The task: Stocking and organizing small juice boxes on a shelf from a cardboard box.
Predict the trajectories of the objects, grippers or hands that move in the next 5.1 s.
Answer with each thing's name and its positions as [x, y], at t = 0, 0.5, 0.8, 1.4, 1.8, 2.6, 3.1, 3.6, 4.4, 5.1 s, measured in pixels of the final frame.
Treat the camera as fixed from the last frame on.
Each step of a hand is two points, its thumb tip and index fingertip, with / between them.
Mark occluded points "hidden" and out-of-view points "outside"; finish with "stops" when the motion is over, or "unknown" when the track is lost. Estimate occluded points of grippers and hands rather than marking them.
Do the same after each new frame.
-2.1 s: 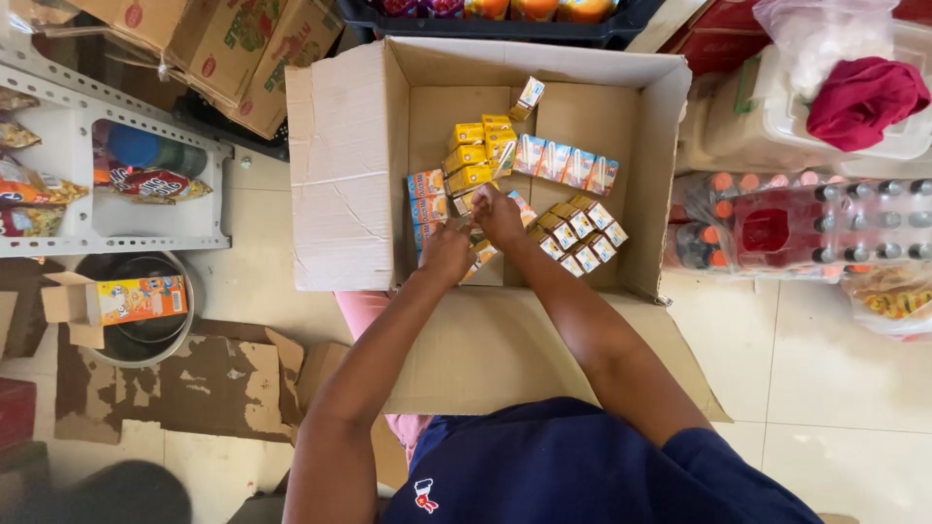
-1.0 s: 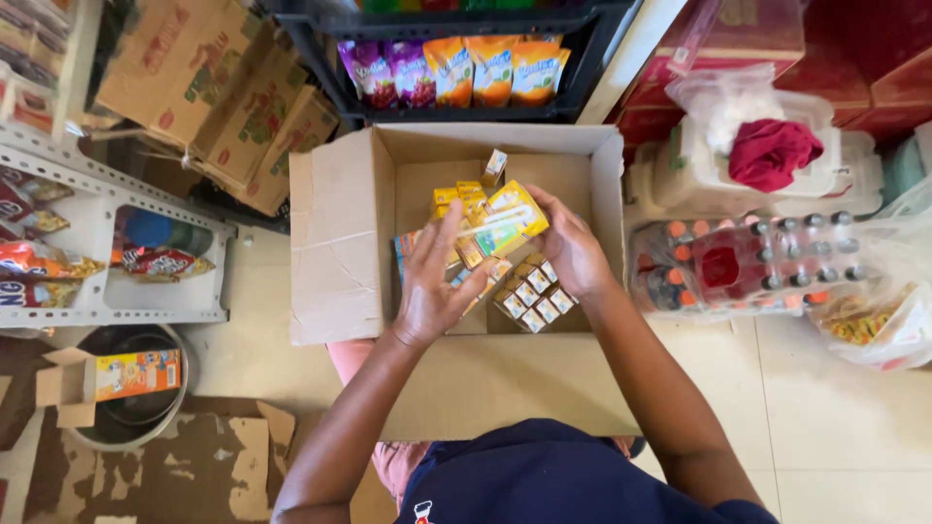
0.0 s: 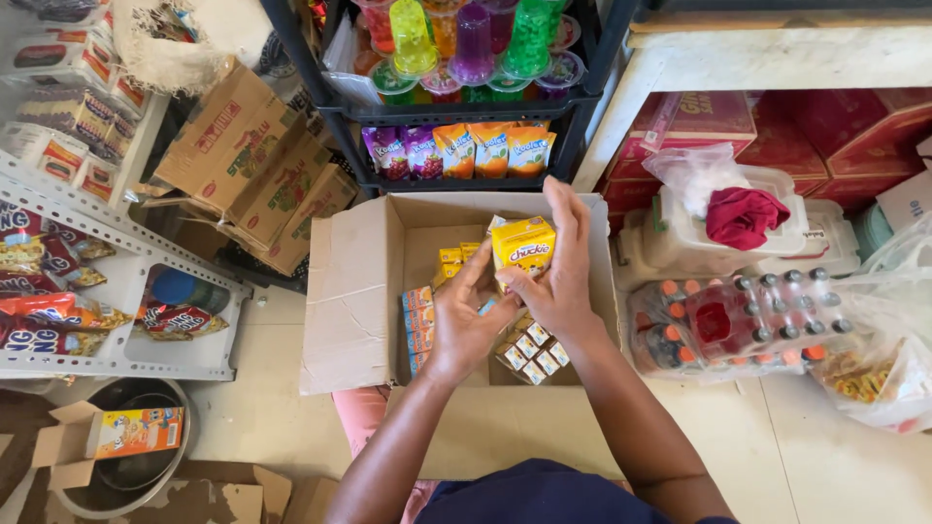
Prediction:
yellow Chuckie drink carton: [523, 249] [512, 263] [495, 236] [505, 230] [514, 225] [528, 213] [527, 182] [514, 92] outside outside
left hand: [519, 293]/[496, 236] [512, 289]/[503, 239] [488, 261]/[492, 227] [489, 251]/[500, 223] [513, 256]/[484, 194] [493, 262]/[486, 235] [418, 214]/[478, 197] [491, 116]/[484, 58] outside outside
right hand: [501, 273]/[553, 187] [574, 208]/[579, 142] [499, 286]/[518, 203] [526, 274]/[540, 245] [556, 246]/[556, 203] [536, 227]/[533, 193] [520, 203]/[533, 172] [513, 128]/[527, 75] outside outside

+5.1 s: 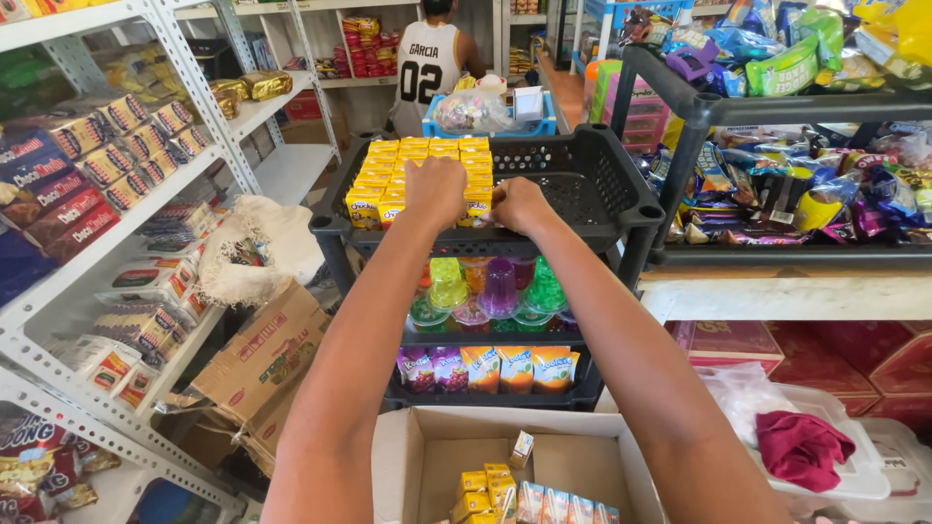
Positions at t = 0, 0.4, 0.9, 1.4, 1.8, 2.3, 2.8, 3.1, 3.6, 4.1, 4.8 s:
yellow Chuckie drink carton: [521, 448] [521, 448] [521, 448] [521, 448] [521, 448] [521, 448] [518, 450] [524, 455] [518, 498] outside outside
left hand: [459, 204]/[458, 190] [452, 202]/[457, 187] [450, 200]/[452, 185] [453, 345]/[450, 340] [470, 521]/[474, 510] outside outside/[458, 516] outside/[471, 510] [486, 496]/[515, 490] outside/[506, 512] [555, 504]/[557, 474]
right hand: [485, 217]/[490, 206] [483, 228]/[497, 217] [481, 221]/[492, 219] [595, 323]/[598, 326] outside outside [508, 448]/[537, 441] [543, 464]/[543, 463] outside/[546, 494] outside/[498, 521] outside

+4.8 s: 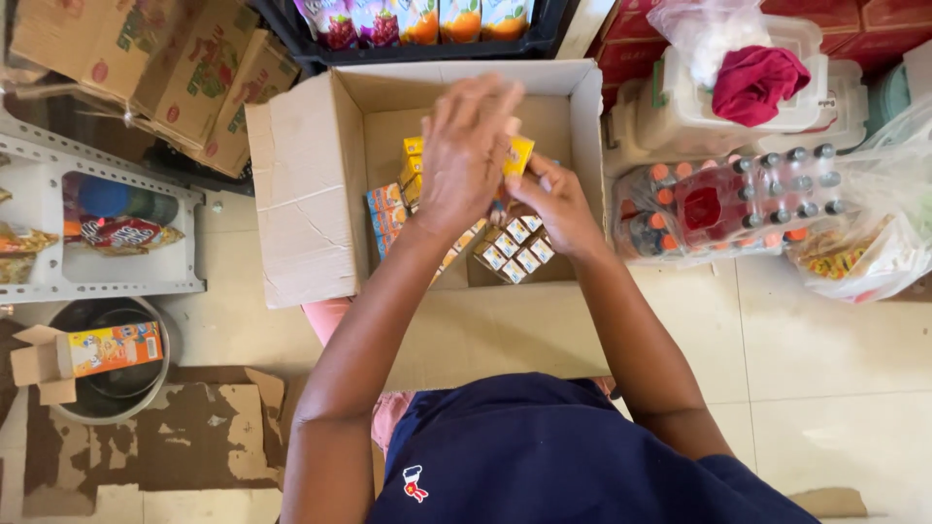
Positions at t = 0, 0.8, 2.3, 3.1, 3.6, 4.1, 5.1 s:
yellow Chuckie drink carton: [515, 157] [501, 160] [486, 131] [452, 106] outside outside outside
left hand: [514, 120]/[518, 85] [469, 120]/[460, 127] [420, 131]/[425, 124] [444, 125]/[440, 80] outside outside outside
right hand: [519, 173]/[505, 167] [513, 150]/[496, 146] [515, 126]/[497, 123] [477, 125]/[487, 78] outside outside outside

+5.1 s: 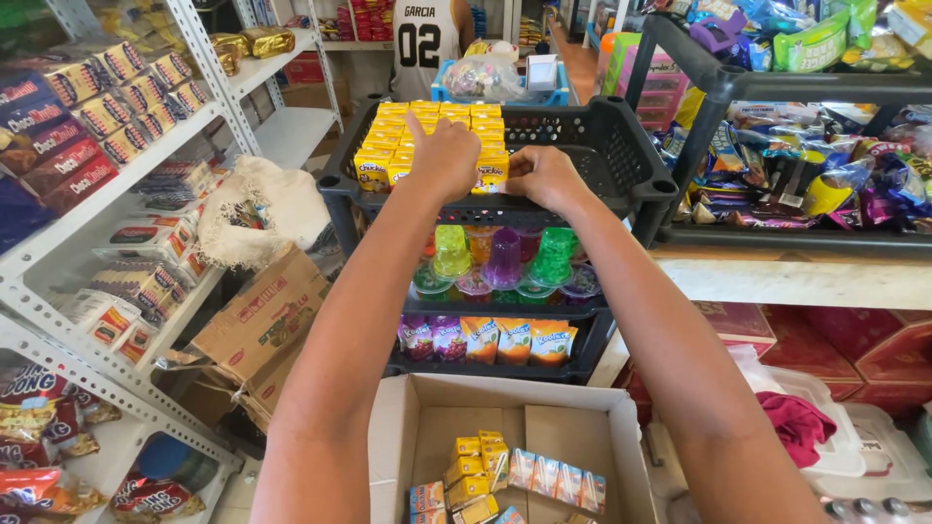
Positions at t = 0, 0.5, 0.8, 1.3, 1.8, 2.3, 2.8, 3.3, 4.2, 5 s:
left hand: [472, 178]/[465, 154] [459, 172]/[462, 160] [470, 153]/[458, 151] [477, 162]/[471, 149] [479, 165]/[468, 146] [482, 168]/[467, 149] [482, 194]/[472, 155] [540, 506]/[538, 452] outside outside
right hand: [506, 188]/[509, 174] [499, 190]/[506, 172] [521, 156]/[517, 160] [519, 89]/[471, 117] [525, 63]/[500, 91] [529, 63]/[469, 113] [539, 84]/[545, 77] outside/[505, 487] outside [455, 513]/[502, 473]

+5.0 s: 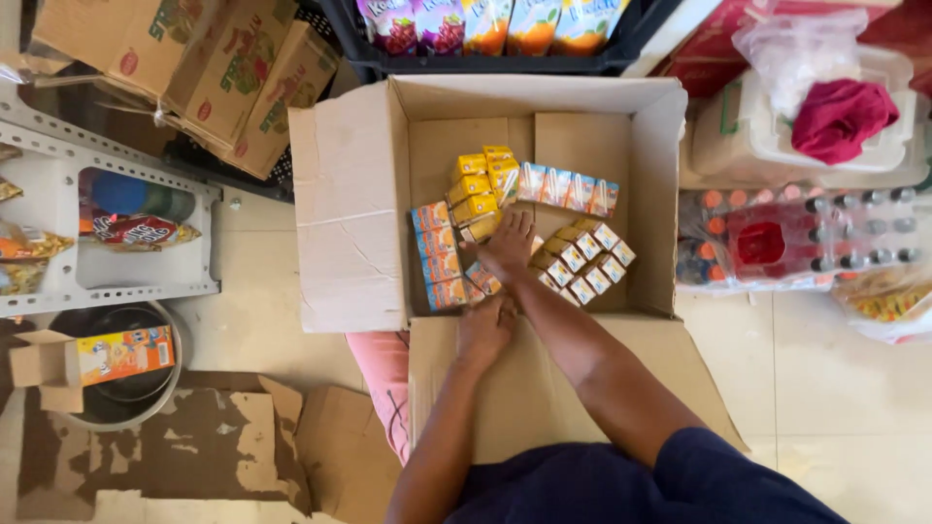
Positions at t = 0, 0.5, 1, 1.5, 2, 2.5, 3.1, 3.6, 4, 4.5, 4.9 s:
yellow Chuckie drink carton: [482, 226] [490, 230] [498, 228] [509, 256] [535, 227] [511, 230] [523, 278] [501, 247] [546, 244] [540, 222] [547, 220]
left hand: [507, 313]/[511, 302] [510, 315]/[510, 309] [508, 314]/[511, 297] [502, 303]/[503, 287] [554, 283]/[517, 220] [531, 294]/[520, 232] [545, 270]/[550, 239] [492, 239]/[520, 226] [564, 315]/[565, 257] [526, 282]/[568, 262] [544, 308]/[587, 269]
right hand: [460, 246]/[511, 206] [463, 246]/[519, 210] [477, 252]/[516, 207] [505, 266]/[520, 244] [587, 230]/[540, 237] [661, 315]/[626, 212] [601, 355]/[604, 261] [564, 409]/[594, 300] [645, 285]/[607, 258] [722, 271]/[738, 180] [598, 453]/[641, 333]

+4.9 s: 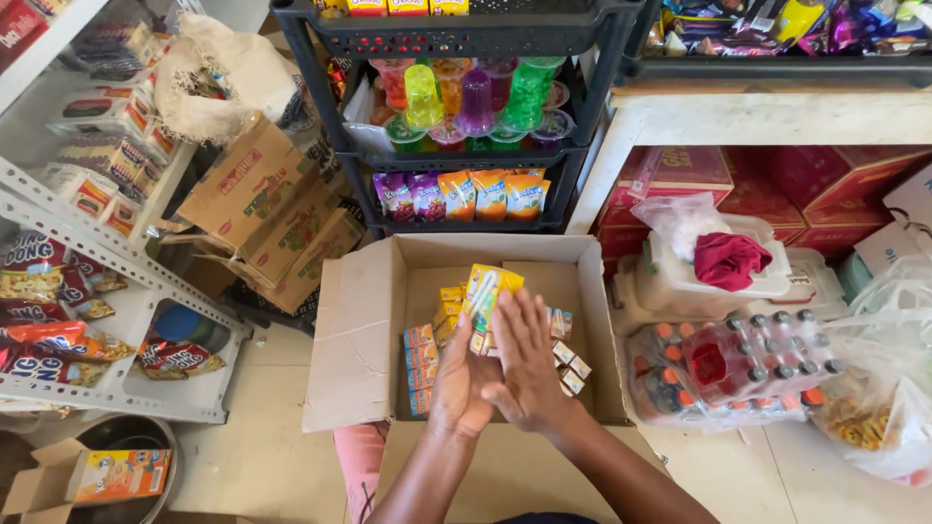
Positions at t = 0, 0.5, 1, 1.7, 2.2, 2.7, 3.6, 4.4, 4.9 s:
yellow Chuckie drink carton: [491, 306] [484, 324] [504, 320] [544, 110] outside outside outside hidden hidden
left hand: [460, 318]/[489, 299] [449, 311]/[482, 307] [531, 343]/[546, 355] [530, 117]/[536, 68] outside outside outside outside [477, 344]/[480, 335]
right hand: [486, 389]/[499, 306] [513, 312]/[515, 272] [512, 341]/[511, 311] [543, 137]/[551, 94] outside outside outside [615, 13]/[619, 9] [562, 344]/[565, 348]

